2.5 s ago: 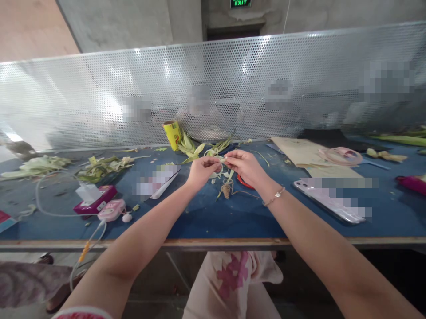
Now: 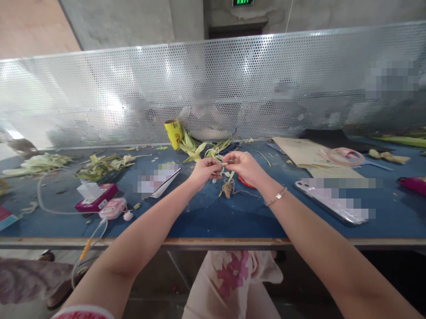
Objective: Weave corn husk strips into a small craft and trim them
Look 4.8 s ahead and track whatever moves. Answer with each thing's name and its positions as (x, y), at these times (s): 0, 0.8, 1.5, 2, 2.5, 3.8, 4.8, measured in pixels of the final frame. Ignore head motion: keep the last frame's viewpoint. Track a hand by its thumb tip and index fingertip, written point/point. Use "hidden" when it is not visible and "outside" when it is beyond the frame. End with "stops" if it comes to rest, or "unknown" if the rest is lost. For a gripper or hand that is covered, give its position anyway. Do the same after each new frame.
left hand: (226, 166)/(220, 167) (224, 166)/(220, 166) (224, 168)/(221, 167) (227, 180)/(224, 177) (220, 183)/(223, 177) (190, 156)/(189, 155) (212, 164)/(215, 159)
right hand: (223, 167)/(225, 160) (224, 167)/(222, 165) (224, 166)/(220, 166) (227, 158)/(226, 156) (230, 156)/(231, 154) (224, 169)/(224, 167) (226, 158)/(228, 156)

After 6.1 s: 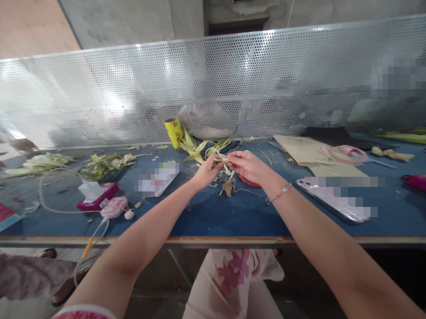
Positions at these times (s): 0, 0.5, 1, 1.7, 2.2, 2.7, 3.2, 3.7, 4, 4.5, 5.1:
small woven corn husk craft: (224, 159) (224, 161) (224, 160) (224, 160) (224, 159) (223, 159) (222, 158) (220, 157) (219, 156) stops
right hand: (226, 158)/(226, 159) (225, 158)/(227, 161) (226, 157)/(229, 157) (226, 157)/(228, 157) (225, 156)/(228, 157) (223, 158)/(225, 157) (222, 161)/(225, 159) (222, 162)/(227, 158) (221, 162)/(224, 158) (218, 171)/(222, 166) (238, 143)/(240, 147)

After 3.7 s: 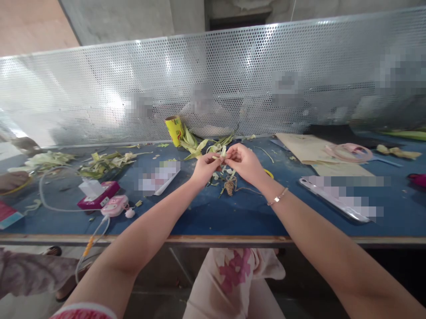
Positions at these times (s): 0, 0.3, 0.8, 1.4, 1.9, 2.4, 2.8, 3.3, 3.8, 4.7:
right hand: (223, 160)/(228, 156) (223, 160)/(225, 156) (219, 169)/(223, 164) (240, 141)/(241, 145) (227, 157)/(228, 154) (224, 159)/(225, 159) (226, 157)/(225, 157) (228, 156)/(230, 156) (228, 156)/(228, 155) (225, 158)/(224, 161)

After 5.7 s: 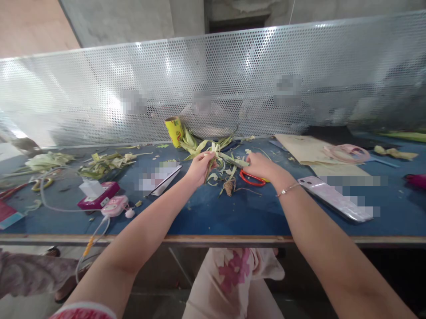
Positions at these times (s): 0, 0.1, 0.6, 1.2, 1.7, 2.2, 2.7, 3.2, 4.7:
small woven corn husk craft: (214, 152) (214, 151) (213, 154) (218, 156) (220, 157) (223, 163) (218, 162) (213, 159) (204, 151)
red-handled scissors: (249, 178) (249, 178) (249, 178) (249, 178) (249, 178) (249, 178) (249, 178) (249, 171) (222, 177)
left hand: (217, 151)/(214, 157) (215, 150)/(212, 156) (217, 153)/(212, 158) (224, 157)/(220, 162) (220, 159)/(219, 163) (225, 164)/(225, 166) (221, 161)/(220, 160) (217, 157)/(212, 157) (206, 149)/(201, 149)
right hand: (243, 169)/(243, 165) (248, 177)/(250, 172) (233, 161)/(233, 158) (223, 160)/(221, 159) (231, 156)/(230, 156) (226, 167)/(225, 168) (243, 169)/(243, 165) (244, 170)/(248, 171) (213, 170)/(224, 169)

